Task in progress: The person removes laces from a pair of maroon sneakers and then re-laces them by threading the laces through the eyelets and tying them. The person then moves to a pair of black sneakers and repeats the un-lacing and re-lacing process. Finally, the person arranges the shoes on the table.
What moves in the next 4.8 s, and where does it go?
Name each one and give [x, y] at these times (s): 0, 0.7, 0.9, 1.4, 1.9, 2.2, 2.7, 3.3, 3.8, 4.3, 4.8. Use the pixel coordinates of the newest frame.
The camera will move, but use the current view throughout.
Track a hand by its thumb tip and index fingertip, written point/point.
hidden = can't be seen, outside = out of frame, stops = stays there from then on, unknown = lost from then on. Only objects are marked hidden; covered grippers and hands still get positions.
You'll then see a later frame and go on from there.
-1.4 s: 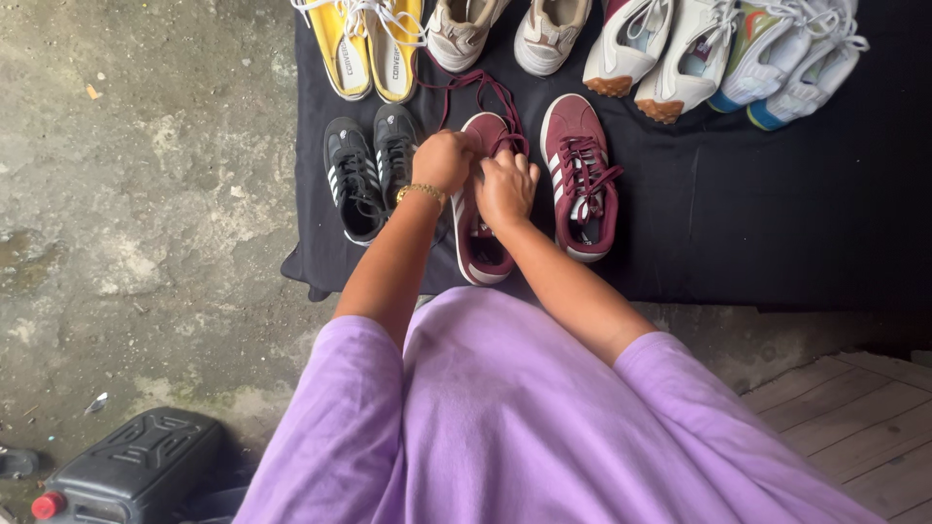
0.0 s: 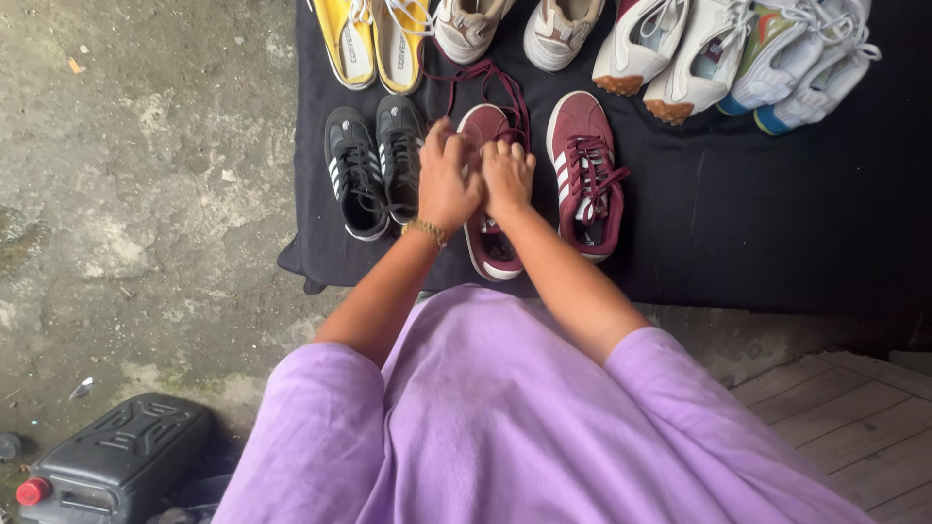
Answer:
maroon sneaker with white stripes: [491, 195] [495, 214] [496, 214] [495, 209] [501, 212] [492, 206] [494, 205] [492, 208] [488, 225] stops
maroon shoelace: [488, 82] [483, 105] [485, 102] [486, 116] [479, 144] [477, 110] [475, 103] [522, 114] [497, 99] [506, 176] [511, 88]
left hand: [473, 168]/[466, 144] [479, 186]/[479, 179] [476, 185]/[478, 176] [472, 180]/[470, 167] [498, 184]/[485, 150] [509, 135]/[511, 154] [515, 95]/[519, 136] outside/[508, 32] [484, 36]/[509, 55] [375, 36]/[391, 67] [495, 117]/[507, 81]
right hand: [481, 169]/[487, 156] [492, 175]/[491, 173] [492, 173]/[492, 172] [509, 132]/[508, 154] [524, 87]/[517, 106] [551, 83]/[581, 37] [481, 161]/[521, 127] [478, 173]/[505, 143] [494, 127]/[506, 104] [662, 33]/[644, 65] [542, 84]/[535, 88]

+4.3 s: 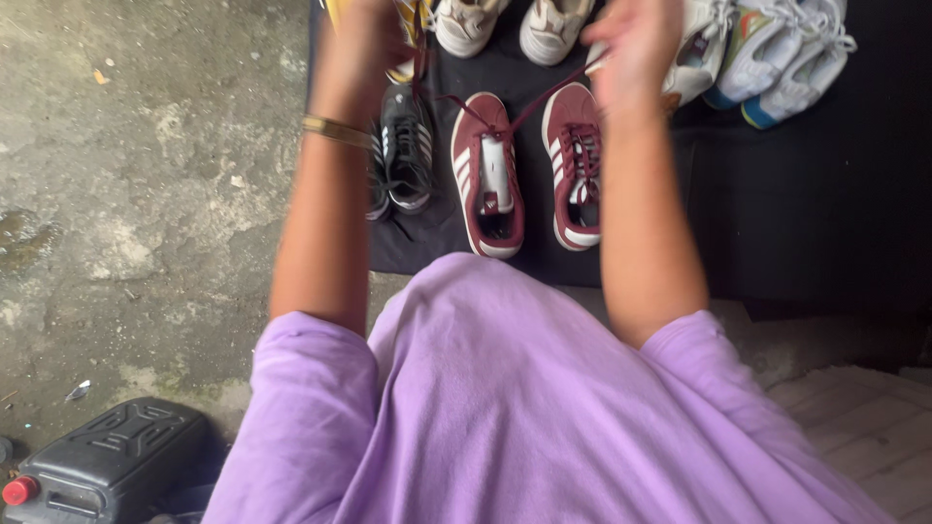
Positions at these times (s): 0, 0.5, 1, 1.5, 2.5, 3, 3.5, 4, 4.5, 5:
maroon sneaker with white stripes: [486, 175] [486, 175] [486, 175] [486, 175] [496, 155] stops
maroon shoelace: [502, 128] [507, 36] [485, 48] [447, 71] [500, 74] [500, 74] [495, 73] [485, 75] [475, 64] [508, 53]
left hand: outside/[391, 15] [491, 63]/[503, 29] [418, 69]/[426, 61] [431, 39]/[435, 25] [502, 129]/[503, 119] [511, 126]/[504, 119] [498, 128]/[495, 124] [512, 137]/[511, 117] [508, 119]/[513, 125] [514, 44]/[521, 51]
right hand: outside/[637, 14] [537, 34]/[531, 38] outside/[652, 11] [461, 55]/[455, 57] [522, 116]/[522, 117] [519, 119]/[524, 125] [519, 133]/[520, 105] [498, 87]/[500, 93] [531, 19]/[533, 15] [524, 145]/[531, 118]

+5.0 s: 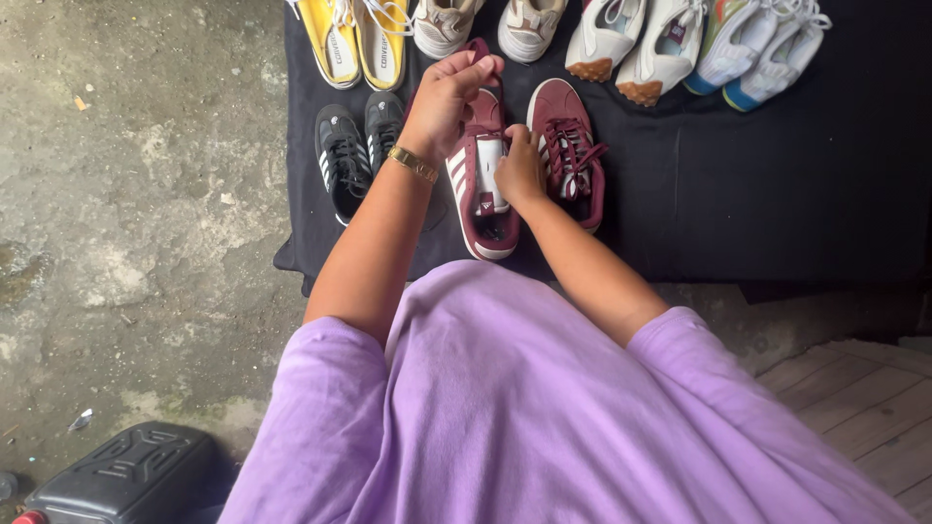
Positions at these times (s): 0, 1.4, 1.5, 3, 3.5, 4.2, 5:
maroon shoelace: [481, 76] [449, 99] [442, 95] [435, 100] [431, 101] [426, 96] [416, 100]
left hand: [486, 66]/[494, 73] [447, 64]/[453, 58] [405, 30]/[409, 20] [460, 123]/[456, 130] [451, 139]/[453, 136] [452, 132]/[452, 132] [454, 150]/[448, 119]
right hand: [505, 160]/[511, 133] [461, 99]/[460, 71] [460, 79]/[448, 86] [472, 124]/[474, 130] [474, 154]/[472, 145] [465, 140]/[466, 131] [459, 134]/[462, 128]

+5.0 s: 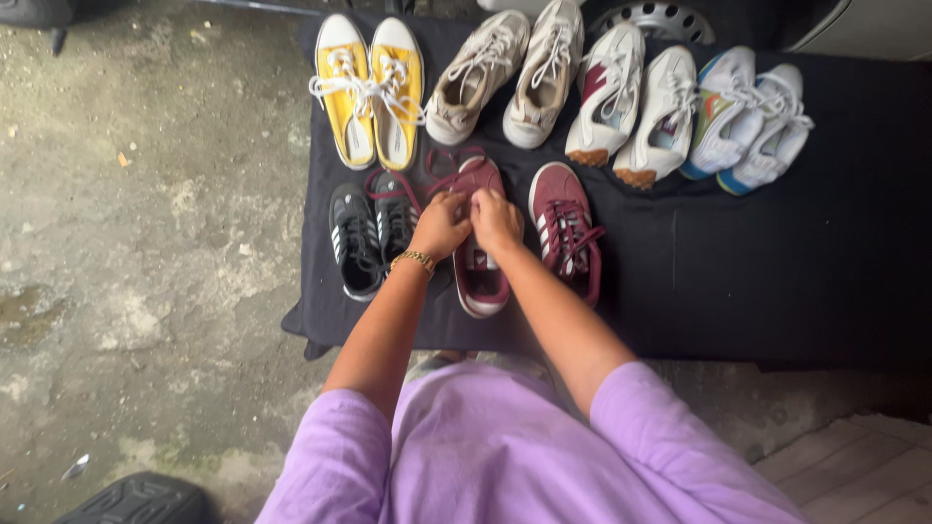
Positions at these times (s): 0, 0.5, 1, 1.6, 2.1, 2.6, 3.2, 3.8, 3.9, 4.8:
maroon shoelace: [434, 175] [433, 176] [440, 182] [497, 183] [494, 161] [485, 155] [505, 183] [468, 170] [466, 170] [477, 166]
left hand: [467, 220]/[462, 192] [471, 237]/[462, 196] [476, 235]/[463, 199] [472, 217]/[470, 176] [477, 188]/[478, 181] [498, 163]/[495, 163] [476, 200]/[487, 167] [451, 190]/[453, 187] [451, 193]/[453, 190] [462, 102]/[468, 102]
right hand: [472, 205]/[475, 200] [472, 215]/[474, 210] [517, 189]/[505, 188] [760, 100]/[742, 102] [500, 194]/[501, 201] [490, 205]/[492, 204] [589, 126]/[585, 134] [482, 194]/[480, 182] [479, 188]/[476, 174] [528, 138]/[518, 134]

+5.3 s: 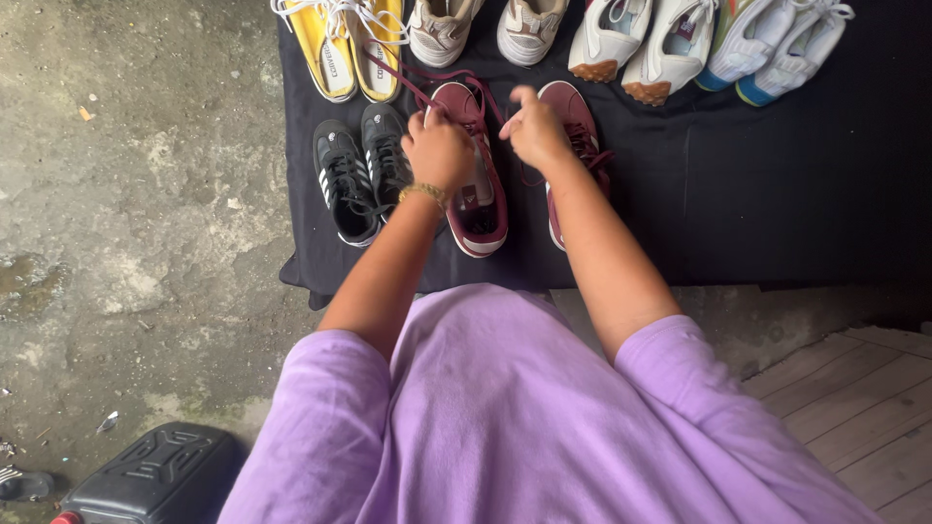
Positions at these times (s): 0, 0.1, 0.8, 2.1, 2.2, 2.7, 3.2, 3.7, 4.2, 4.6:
maroon sneaker with white stripes: [467, 170] [469, 168] [470, 166] [472, 169] [469, 169] [468, 170] [469, 155] [471, 156] [477, 156] [477, 151]
maroon shoelace: [454, 87] [458, 86] [458, 90] [434, 88] [409, 85] [419, 91] [430, 95] [421, 90] [448, 122] [451, 67]
left hand: [462, 139]/[458, 131] [474, 149]/[477, 141] [480, 149]/[478, 137] [477, 144]/[472, 123] [475, 138]/[475, 128] [459, 98]/[472, 119] [380, 65]/[404, 83] [440, 108]/[432, 90] [455, 98]/[457, 94] outside
right hand: [519, 122]/[514, 100] [506, 129]/[502, 127] [497, 127]/[492, 124] [449, 108]/[450, 102] [433, 93]/[426, 89] [486, 145]/[496, 125] [503, 135]/[508, 120] [491, 143]/[499, 125] [502, 138]/[508, 122] [503, 133]/[507, 119]

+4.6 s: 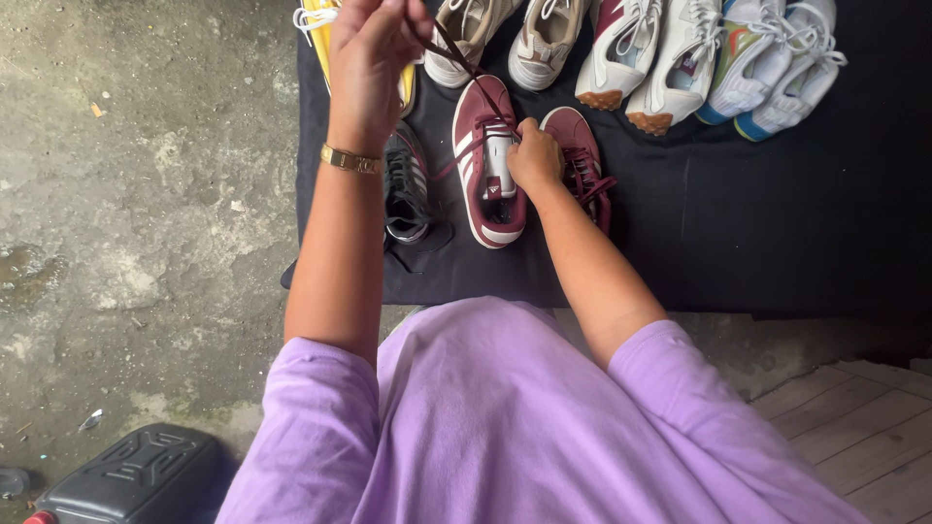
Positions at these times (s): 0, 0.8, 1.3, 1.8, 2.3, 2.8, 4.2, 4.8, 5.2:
maroon shoelace: [473, 80] [430, 93] [431, 95] [399, 111] [411, 112] [408, 114] [410, 126] [481, 115] [444, 116]
left hand: outside/[405, 5] [363, 16]/[369, 6] [331, 18]/[330, 22] [481, 88]/[475, 100] [466, 126]/[466, 121] [459, 128]/[463, 123] [481, 140]/[484, 133] [476, 141]/[477, 134] [491, 124]/[488, 116]
right hand: [515, 146]/[520, 132] [475, 116]/[467, 120] [489, 110]/[485, 124] [480, 110]/[479, 106] [488, 145]/[487, 138] [493, 148]/[494, 148] [490, 147]/[492, 143] [570, 47]/[564, 46] [493, 166]/[493, 143]

